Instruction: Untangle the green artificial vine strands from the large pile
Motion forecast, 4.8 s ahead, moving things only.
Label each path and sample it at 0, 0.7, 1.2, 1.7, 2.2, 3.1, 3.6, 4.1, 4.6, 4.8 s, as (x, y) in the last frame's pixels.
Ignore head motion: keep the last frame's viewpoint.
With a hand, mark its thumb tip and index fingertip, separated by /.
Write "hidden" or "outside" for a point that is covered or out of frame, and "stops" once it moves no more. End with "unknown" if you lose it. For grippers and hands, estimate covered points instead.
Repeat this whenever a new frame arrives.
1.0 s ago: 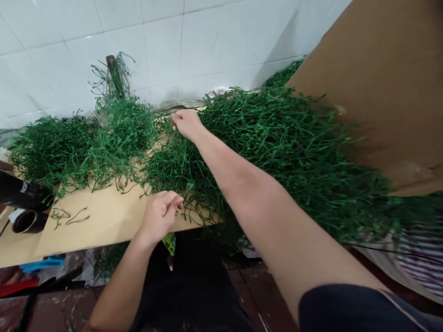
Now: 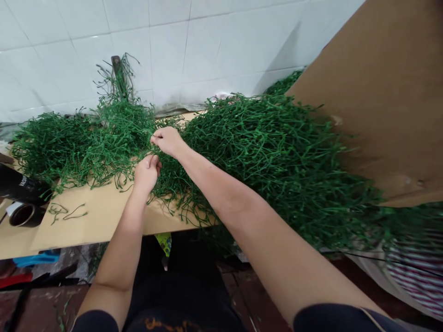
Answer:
small bunch of green vine strands: (154, 149) (160, 136) (165, 141) (188, 108) (173, 110) (165, 131) (168, 106) (166, 134) (175, 111) (171, 115)
left hand: (156, 157)/(159, 167) (156, 168)/(153, 162) (163, 150)/(167, 159) (176, 179)/(177, 191) (166, 172)/(164, 168) (178, 164)/(183, 178) (176, 164)/(163, 146) (175, 143)/(174, 164) (181, 170)/(178, 173) (171, 158)/(165, 151)
right hand: (153, 139)/(153, 146) (164, 130)/(163, 137) (163, 124)/(162, 133) (192, 107)/(186, 117) (171, 102)/(174, 116) (172, 112)/(171, 118) (168, 104)/(169, 112) (160, 113)/(161, 120) (181, 104)/(182, 111) (170, 112)/(174, 120)

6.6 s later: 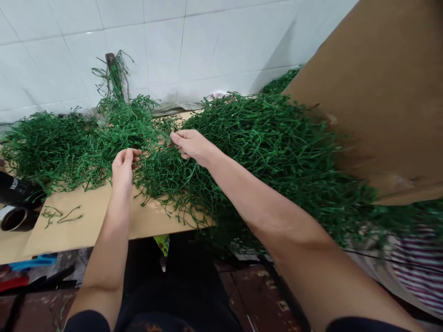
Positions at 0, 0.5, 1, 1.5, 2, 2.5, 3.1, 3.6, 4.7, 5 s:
small bunch of green vine strands: (170, 138) (168, 141) (164, 139) (159, 136) (159, 135) (160, 139) (173, 112) hidden (168, 145) (168, 151)
left hand: (135, 147)/(136, 152) (160, 159)/(163, 151) (169, 180)/(172, 174) (157, 145)/(149, 137) (152, 141)/(161, 151) (165, 150)/(163, 163) (172, 173)/(177, 180) (150, 156)/(148, 153) (162, 145)/(158, 148) (169, 152)/(170, 160)

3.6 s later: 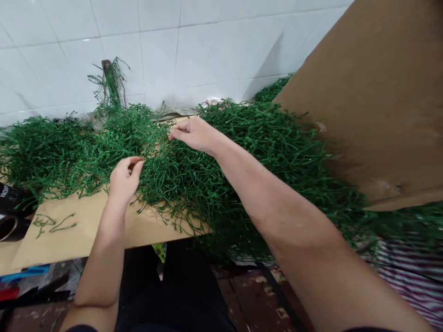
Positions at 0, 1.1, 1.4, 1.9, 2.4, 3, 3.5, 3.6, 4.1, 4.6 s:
small bunch of green vine strands: hidden (163, 152) (163, 158) (162, 133) (166, 151) (163, 151) (164, 138) (158, 144) (172, 112) (176, 133)
left hand: (146, 163)/(144, 159) (157, 151)/(154, 154) (165, 158)/(166, 167) (171, 170)/(170, 184) (150, 141)/(144, 146) (171, 162)/(170, 171) (168, 160)/(167, 162) (161, 151)/(158, 150) (176, 169)/(176, 182) (156, 155)/(138, 142)

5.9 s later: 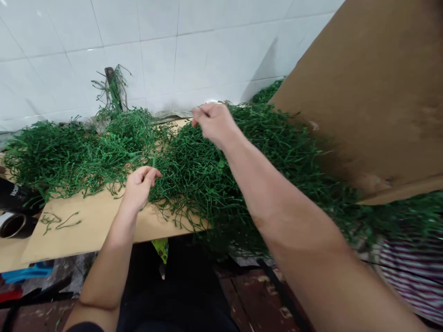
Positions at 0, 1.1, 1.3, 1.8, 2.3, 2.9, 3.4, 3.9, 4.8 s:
small bunch of green vine strands: hidden (160, 156) (161, 159) (188, 137) (192, 54) (162, 86) (127, 196) (125, 158) hidden
branched green vine stem: hidden hidden hidden hidden (225, 105) (189, 132) (21, 279) hidden hidden
loose heap of light green vines: (120, 150) (120, 150) (120, 150) (120, 150) (120, 150) (120, 150) (120, 150) (120, 150) (112, 143)
left hand: (157, 173)/(159, 181) (165, 162)/(165, 169) (169, 159)/(166, 166) (153, 160)/(156, 166) (181, 156)/(168, 142) (195, 161)/(191, 156) (27, 279)/(29, 292) (49, 252)/(56, 238) (105, 159)/(106, 149)

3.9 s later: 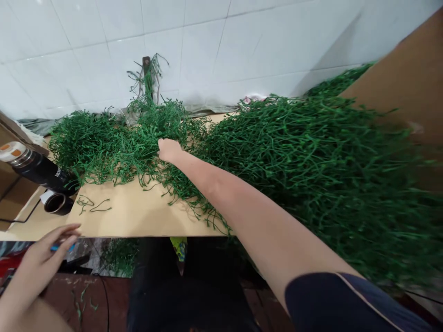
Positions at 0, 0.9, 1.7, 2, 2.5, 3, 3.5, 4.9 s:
loose heap of light green vines: (148, 142) (143, 132) (155, 132) stops
tangled clump of green vine strands: hidden (207, 126) (218, 117) (216, 119) (214, 127) (221, 139) (227, 141) (254, 84)
left hand: (87, 229)/(92, 216) (134, 148)/(135, 138) (213, 131)/(206, 116) (213, 117)/(205, 119) (199, 108)/(198, 106) (220, 154)/(211, 168) (226, 161)/(215, 179) (235, 179)/(229, 195)
right hand: (157, 153)/(158, 148) (200, 125)/(214, 137) (225, 107)/(236, 135) (232, 130)/(245, 121) (220, 122)/(231, 128) (218, 107)/(225, 123) (214, 104)/(215, 119) (277, 56)/(256, 85)

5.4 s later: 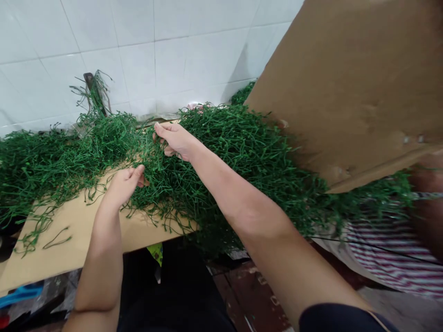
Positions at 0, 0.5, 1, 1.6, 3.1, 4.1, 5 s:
tangled clump of green vine strands: (154, 138) (151, 149) (148, 143) (153, 138) (198, 112) hidden (155, 149)
left hand: (145, 166)/(144, 183) (155, 154)/(157, 169) (154, 157)/(155, 174) (148, 157)/(147, 156) (169, 183)/(164, 197) (169, 173)/(164, 185) (169, 162)/(160, 176)
right hand: (152, 121)/(156, 137) (150, 133)/(159, 144) (148, 130)/(154, 139) (160, 128)/(170, 137) (194, 112)/(194, 121) unknown

